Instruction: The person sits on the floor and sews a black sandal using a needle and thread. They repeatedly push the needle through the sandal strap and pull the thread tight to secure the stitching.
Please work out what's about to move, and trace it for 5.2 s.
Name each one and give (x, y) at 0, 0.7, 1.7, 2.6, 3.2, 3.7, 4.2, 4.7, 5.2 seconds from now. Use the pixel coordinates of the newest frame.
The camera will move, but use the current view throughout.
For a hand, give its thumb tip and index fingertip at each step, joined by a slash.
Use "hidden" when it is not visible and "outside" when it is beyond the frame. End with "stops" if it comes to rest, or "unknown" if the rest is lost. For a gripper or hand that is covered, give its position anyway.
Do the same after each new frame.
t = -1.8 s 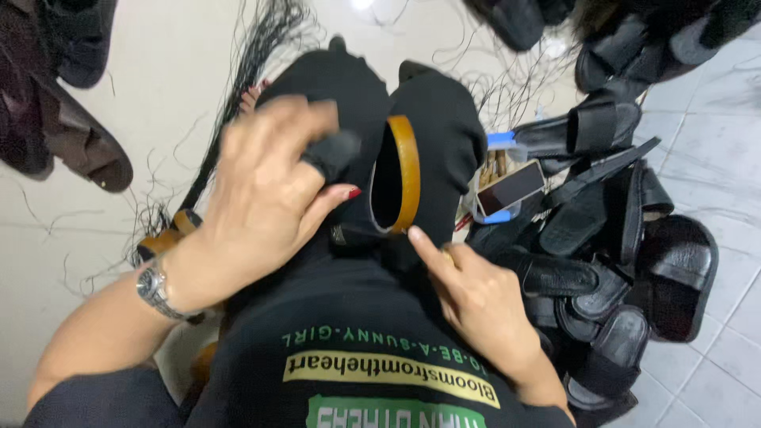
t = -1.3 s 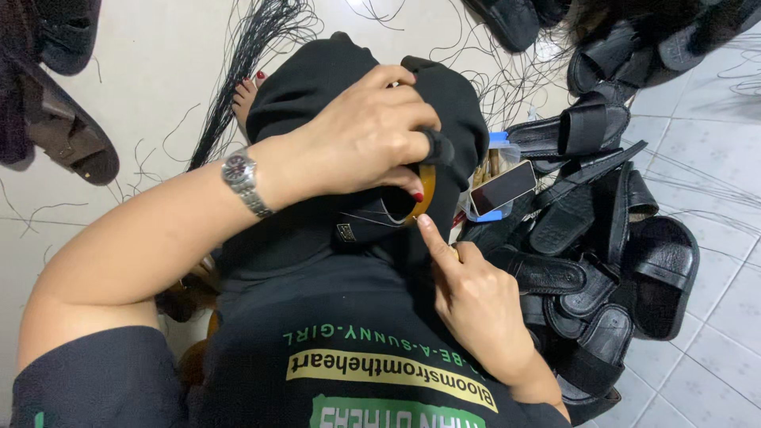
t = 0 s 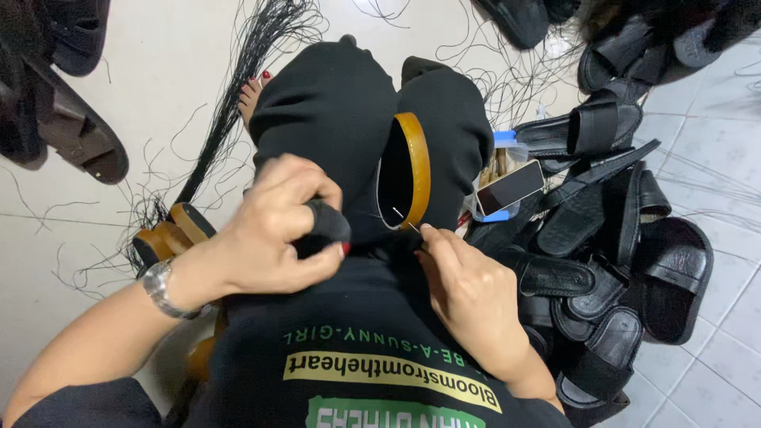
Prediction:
black sandal with tan sole: (402, 176) (402, 176) (405, 169) (401, 181) (401, 181) (401, 181) (401, 181) (404, 198) (407, 197)
wooden-handled sewing awl: (423, 234) (417, 237) (469, 251) (702, 311) (442, 246) (441, 292) (456, 245) (465, 244) (439, 227)
black sewing thread: (371, 215) (395, 226) (414, 236) (359, 199) (400, 231) (403, 251) (349, 199) (369, 209) (369, 209)
left hand: (344, 243)/(329, 237) (375, 221)/(366, 222) (395, 231)/(402, 194) (95, 122)/(90, 103) (389, 208)/(371, 237) (386, 208)/(390, 239) (60, 56)/(43, 54) (415, 195)/(414, 138) (429, 197)/(407, 137)
right hand: (424, 254)/(426, 231) (413, 253)/(417, 230) (435, 258)/(440, 260) (750, 293)/(751, 315) (407, 235)/(409, 243) (395, 279)/(396, 278) (446, 253)/(424, 222) (454, 260)/(428, 215) (448, 260)/(436, 217)

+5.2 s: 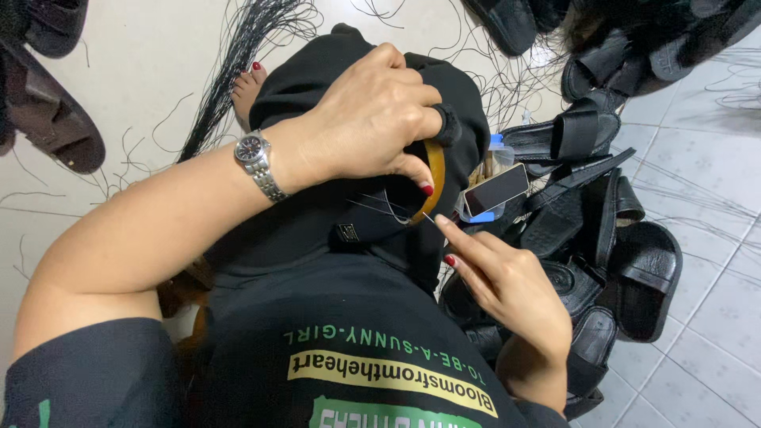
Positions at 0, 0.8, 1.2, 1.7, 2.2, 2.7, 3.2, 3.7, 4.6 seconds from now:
black sandal with tan sole: (411, 194) (412, 169) (412, 169) (415, 176) (413, 174) (418, 173) (409, 179) stops
wooden-handled sewing awl: (440, 225) (433, 226) (426, 230) (465, 260) (477, 256) (471, 251) (456, 268) (686, 299) (454, 231)
black sewing thread: (371, 206) (377, 194) (404, 215) (428, 236) (414, 235) (419, 232) (391, 230) (352, 189) (402, 216)
left hand: (431, 195)/(411, 135) (345, 197)/(318, 215) (387, 238)/(407, 227) (388, 218)/(393, 212) (396, 227)/(406, 185) (402, 225)/(405, 182) (356, 222)/(347, 221) unknown
right hand: (449, 258)/(438, 215) (436, 253)/(435, 219) (426, 245)/(431, 228) (478, 294)/(448, 241) (426, 264)/(433, 260) (432, 254)/(441, 261) (422, 258)/(407, 244) (734, 287)/(731, 298) (416, 208)/(418, 221)

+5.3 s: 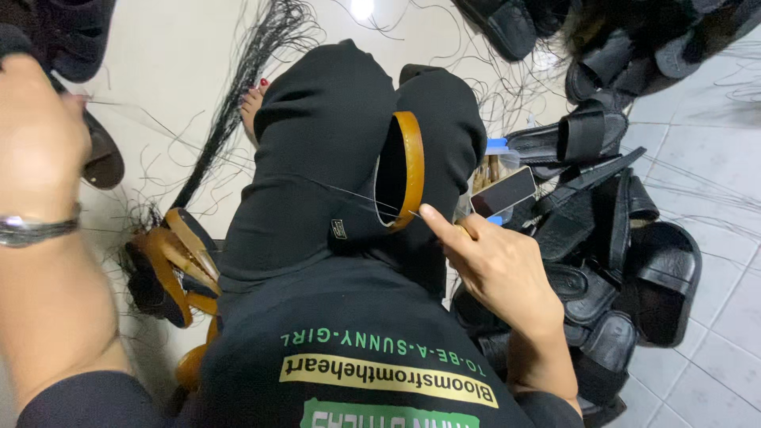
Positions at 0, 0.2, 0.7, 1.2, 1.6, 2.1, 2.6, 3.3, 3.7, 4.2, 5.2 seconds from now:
black sandal with tan sole: (397, 176) (397, 176) (405, 186) (403, 183) (405, 175) (405, 175) (413, 170) (415, 166) (401, 170) stops
wooden-handled sewing awl: (461, 232) (459, 226) (462, 222) (436, 213) (436, 223) (428, 222) (508, 269) (500, 235) (470, 243) (673, 272) (448, 217)
black sewing thread: (354, 195) (360, 196) (360, 196) (360, 196) (395, 215) (393, 220) (441, 230) (446, 223) (379, 203) (357, 190) (397, 203)
left hand: (87, 64)/(46, 70) (303, 136)/(281, 82) (429, 184)/(408, 127) (426, 184)/(401, 124) (372, 207)/(334, 204) (382, 228)/(394, 220) (388, 204)/(403, 191) (414, 218)/(412, 179) (349, 212)/(349, 207) (85, 85)/(59, 100) (381, 152)/(399, 163)
right hand: (454, 241)/(430, 209) (458, 241)/(427, 207) (464, 255)/(438, 200) (447, 237)/(430, 203) (442, 244)/(434, 212) (427, 233)/(431, 220) (497, 282)/(466, 240) (456, 230)/(458, 231) (435, 240)/(424, 234) (744, 260)/(746, 273) (412, 196)/(415, 214)

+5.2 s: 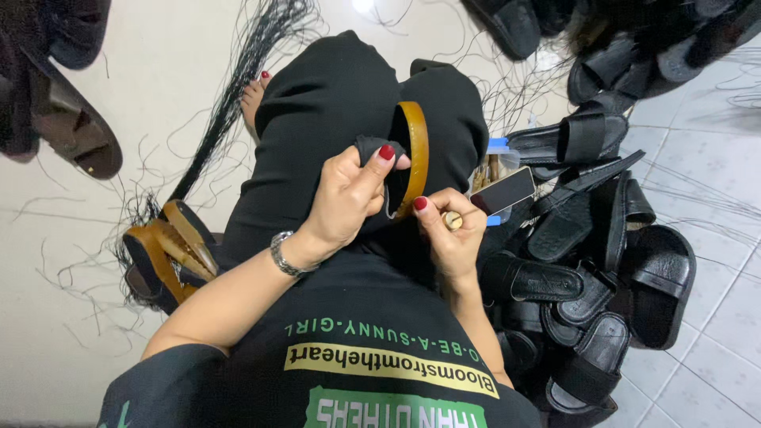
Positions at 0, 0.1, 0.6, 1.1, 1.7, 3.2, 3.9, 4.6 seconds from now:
black sandal with tan sole: (407, 164) (407, 164) (389, 183) (393, 185) (394, 200) (397, 184) (409, 196) (403, 188)
wooden-handled sewing awl: (452, 220) (451, 225) (401, 232) (429, 257) (450, 238) (421, 228) (457, 256) (470, 251)
black sewing thread: (401, 204) (393, 211) (359, 199) (331, 189) (370, 210) (370, 209) (397, 233) (389, 221)
left hand: (387, 153)/(405, 165) (381, 173)/(390, 180) (372, 238)/(356, 225) (95, 125)/(120, 102) (390, 194)/(407, 141) (351, 237)/(316, 237) (388, 229)/(395, 212) (396, 230)/(399, 197)
right hand: (416, 198)/(418, 216) (413, 199)/(427, 196) (388, 212)/(420, 159) (442, 284)/(421, 244) (450, 255)/(418, 213) (428, 248)/(420, 225) (460, 277)/(431, 247) (430, 253)/(433, 254)

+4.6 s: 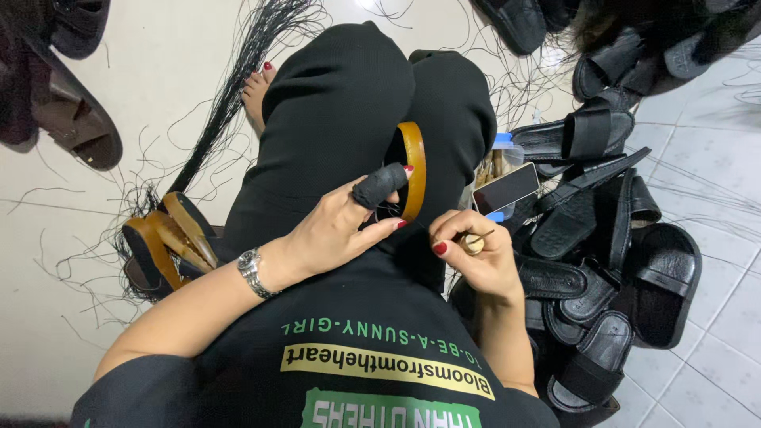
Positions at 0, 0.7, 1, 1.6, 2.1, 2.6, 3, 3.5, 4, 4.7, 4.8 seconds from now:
black sandal with tan sole: (404, 176) (397, 180) (397, 180) (397, 180) (397, 180) (397, 180) (392, 188) (396, 190) (405, 193) (403, 180) (401, 179)
wooden-handled sewing awl: (472, 243) (391, 262) (711, 291) (442, 235) (446, 249) (453, 234) (457, 228) (460, 226) (467, 230) (427, 216) (420, 223)
black sewing thread: (390, 212) (376, 216) (349, 190) (389, 216) (390, 226) (355, 194) (373, 206) (373, 206) (373, 206) (373, 206) (394, 223)
left hand: (397, 220)/(400, 186) (350, 237)/(343, 233) (98, 61)/(66, 52) (383, 188)/(371, 213) (381, 165)/(396, 180) (84, 51)/(63, 61) (394, 193)/(402, 136) (407, 186)/(406, 138) (428, 190)/(420, 132) (412, 198)/(383, 158) (397, 221)/(361, 208)
right hand: (431, 244)/(435, 246) (411, 227)/(405, 218) (716, 285)/outside (409, 219)/(411, 225) (405, 234)/(404, 236) (453, 245)/(426, 211) (449, 246)/(421, 205) (456, 246)/(420, 205) (463, 257)/(433, 203) (432, 241)/(415, 201) (427, 244)/(419, 205)

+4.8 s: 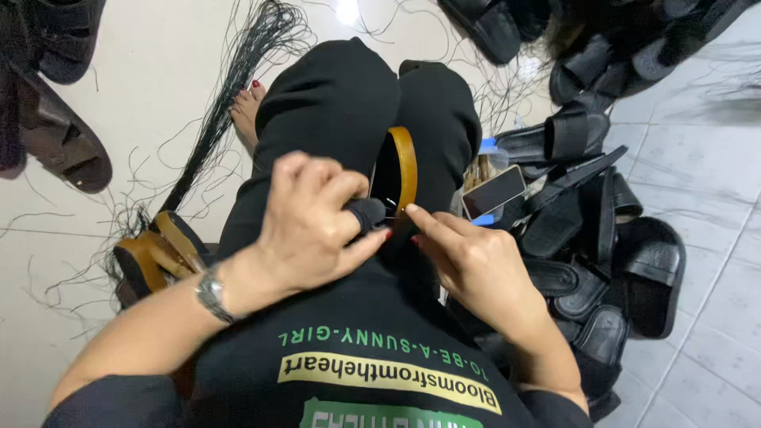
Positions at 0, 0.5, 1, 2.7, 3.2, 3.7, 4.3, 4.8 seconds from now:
black sandal with tan sole: (394, 177) (394, 177) (389, 174) (383, 180) (376, 188) (375, 160) (391, 155) (391, 155)
wooden-handled sewing awl: (411, 218) (412, 214) (477, 257) (579, 220) (392, 161) (502, 177) (432, 215) (432, 210)
black sewing thread: (386, 216) (378, 204) (409, 226) (329, 174) (363, 186) (391, 197) (384, 205) (388, 190)
left hand: (389, 216)/(353, 206) (368, 219)/(373, 199) (377, 220)/(383, 180) (149, 113)/(137, 129) (349, 268)/(338, 257) (341, 229)/(337, 228) (370, 211)/(347, 217) (379, 171)/(352, 186)
right hand: (420, 238)/(409, 200) (417, 228)/(414, 213) (452, 257)/(442, 221) (617, 221)/(647, 232) (381, 155)/(392, 107) (476, 143)/(475, 140) (392, 208)/(399, 202) (401, 190)/(403, 199)

